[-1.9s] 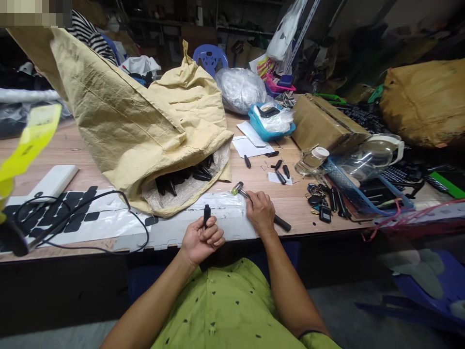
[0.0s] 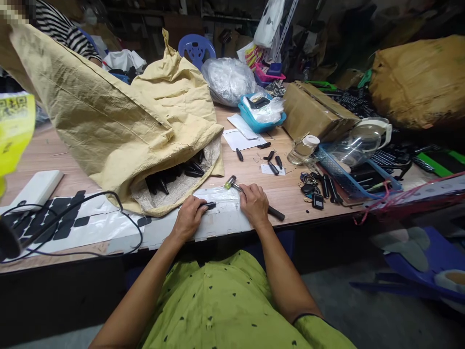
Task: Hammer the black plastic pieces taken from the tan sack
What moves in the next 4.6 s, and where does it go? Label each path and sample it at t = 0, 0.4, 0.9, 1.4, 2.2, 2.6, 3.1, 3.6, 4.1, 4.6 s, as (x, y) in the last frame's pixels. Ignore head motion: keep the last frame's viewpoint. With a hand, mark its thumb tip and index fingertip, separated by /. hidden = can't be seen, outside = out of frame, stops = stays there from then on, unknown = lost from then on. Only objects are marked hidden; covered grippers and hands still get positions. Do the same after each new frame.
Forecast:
small hammer with black handle: (254, 200) (254, 199) (254, 199) (254, 199) (254, 198) (257, 201) (244, 218) (245, 220) (256, 206) (256, 204)
right hand: (242, 193)/(237, 186) (243, 193)/(238, 186) (243, 192)/(238, 186) (243, 192)/(238, 186) (243, 192)/(239, 186) (246, 196)/(242, 193) (231, 210)/(222, 204) (235, 211)/(225, 206) (246, 194)/(239, 190) (244, 194)/(238, 189)

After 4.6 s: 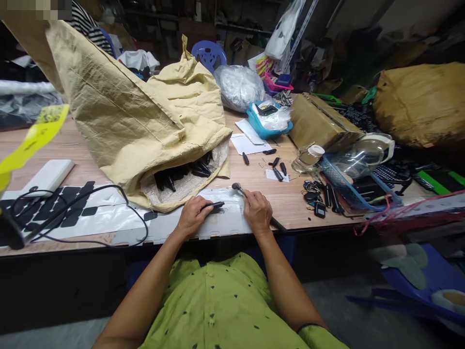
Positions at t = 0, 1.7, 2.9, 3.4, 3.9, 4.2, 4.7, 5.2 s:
small hammer with black handle: (259, 207) (258, 209) (257, 208) (257, 207) (257, 207) (257, 207) (249, 210) (249, 213)
left hand: (211, 205)/(214, 205) (222, 256)/(222, 257) (213, 207)/(212, 204) (209, 203)/(211, 202) (210, 206)/(214, 202) (210, 208)/(213, 203) (212, 208)/(215, 204) (213, 207)/(217, 203)
right hand: (248, 197)/(242, 191) (247, 201)/(240, 194) (246, 200)/(239, 193) (246, 200)/(239, 193) (246, 200)/(239, 194) (246, 200)/(239, 193) (239, 205)/(231, 197) (235, 207)/(226, 200)

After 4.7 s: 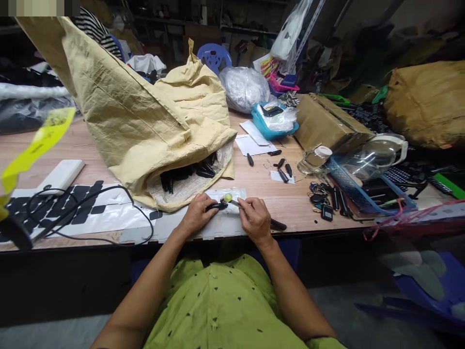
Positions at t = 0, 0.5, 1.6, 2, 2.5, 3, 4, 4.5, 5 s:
small hammer with black handle: (254, 211) (254, 214) (265, 209) (263, 211) (265, 212) (262, 208) (261, 208) (261, 208) (256, 211)
black plastic piece: (218, 207) (218, 204) (219, 206) (225, 219) (227, 251) hidden hidden hidden hidden
black plastic piece: hidden hidden hidden hidden hidden hidden (175, 184) (219, 207) (217, 205)
left hand: (216, 208)/(220, 205) (217, 207)/(222, 204) (219, 209)/(219, 205) (224, 220)/(229, 219) (228, 256)/(228, 257) (224, 250)/(223, 240) (179, 187)/(177, 185) (217, 209)/(219, 205) (220, 208)/(224, 204)
right hand: (244, 206)/(236, 198) (240, 208)/(230, 201) (253, 199)/(246, 193) (248, 199)/(245, 196) (248, 199)/(246, 196) (248, 199)/(245, 196) (248, 199)/(244, 195) (247, 198)/(244, 197) (241, 206)/(234, 202)

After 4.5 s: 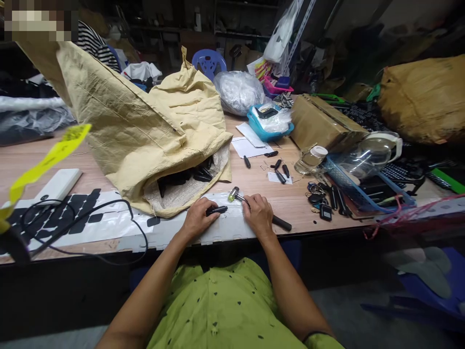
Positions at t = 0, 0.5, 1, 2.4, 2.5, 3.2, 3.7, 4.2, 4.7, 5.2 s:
small hammer with black handle: (259, 210) (254, 214) (255, 216) (264, 206) (265, 206) (264, 206) (264, 206) (264, 207) (263, 206) (270, 212)
black plastic piece: hidden hidden hidden hidden hidden hidden hidden (200, 180) (217, 209) (218, 209)
left hand: (215, 213)/(217, 209) (218, 212)/(222, 208) (217, 212)/(222, 208) (213, 204)/(215, 209) (213, 205)/(215, 211) (208, 256)/(214, 246) (210, 211)/(214, 208) (197, 183)/(199, 182) (214, 210)/(216, 206) (216, 211)/(216, 207)
right hand: (245, 201)/(242, 200) (239, 210)/(232, 205) (239, 210)/(232, 205) (252, 198)/(249, 194) (252, 198)/(249, 193) (251, 200)/(249, 193) (251, 200)/(249, 193) (250, 199)/(247, 193) (251, 199)/(248, 193) (258, 204)/(256, 201)

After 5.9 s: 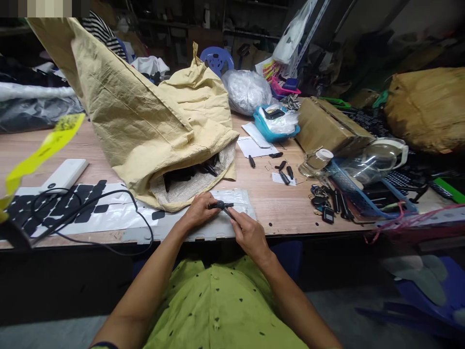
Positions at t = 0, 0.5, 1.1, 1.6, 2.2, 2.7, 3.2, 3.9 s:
small hammer with black handle: (246, 230) (255, 227) (266, 213) (266, 214) (263, 213) (260, 211) stops
black plastic piece: (219, 206) (223, 205) (223, 203) (217, 266) hidden hidden hidden hidden
left hand: (219, 208)/(221, 209) (218, 209)/(222, 205) (217, 201)/(218, 206) (211, 265)/(214, 265) (192, 197)/(191, 200) unknown
right hand: (234, 219)/(226, 207) (243, 215)/(236, 204) (257, 203)/(252, 193) (257, 204)/(252, 193) (255, 203)/(251, 193) (253, 202)/(248, 192) (250, 202)/(247, 191) (253, 204)/(252, 201)

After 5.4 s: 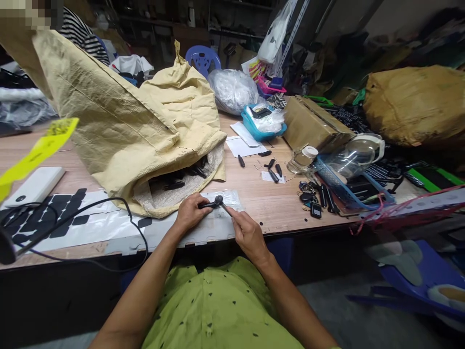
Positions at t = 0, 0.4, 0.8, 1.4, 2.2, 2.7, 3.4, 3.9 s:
small hammer with black handle: (243, 228) (256, 212) (255, 211) (255, 212) (255, 211) (255, 212) (240, 230) (245, 230)
black plastic piece: (208, 205) (209, 205) (209, 202) (201, 258) hidden hidden hidden hidden
black plastic piece: hidden hidden hidden hidden (175, 184) (210, 208) stops
left hand: (209, 207)/(210, 204) (210, 208)/(209, 203) (207, 199)/(208, 204) (204, 260)/(206, 259) (176, 187)/(175, 186) (211, 210)/(211, 209) stops
right hand: (235, 218)/(224, 206) (248, 204)/(241, 196) (247, 204)/(241, 196) (248, 205)/(241, 197) (248, 205)/(241, 196) (248, 204)/(242, 196) (232, 223)/(220, 211) (238, 221)/(227, 210)

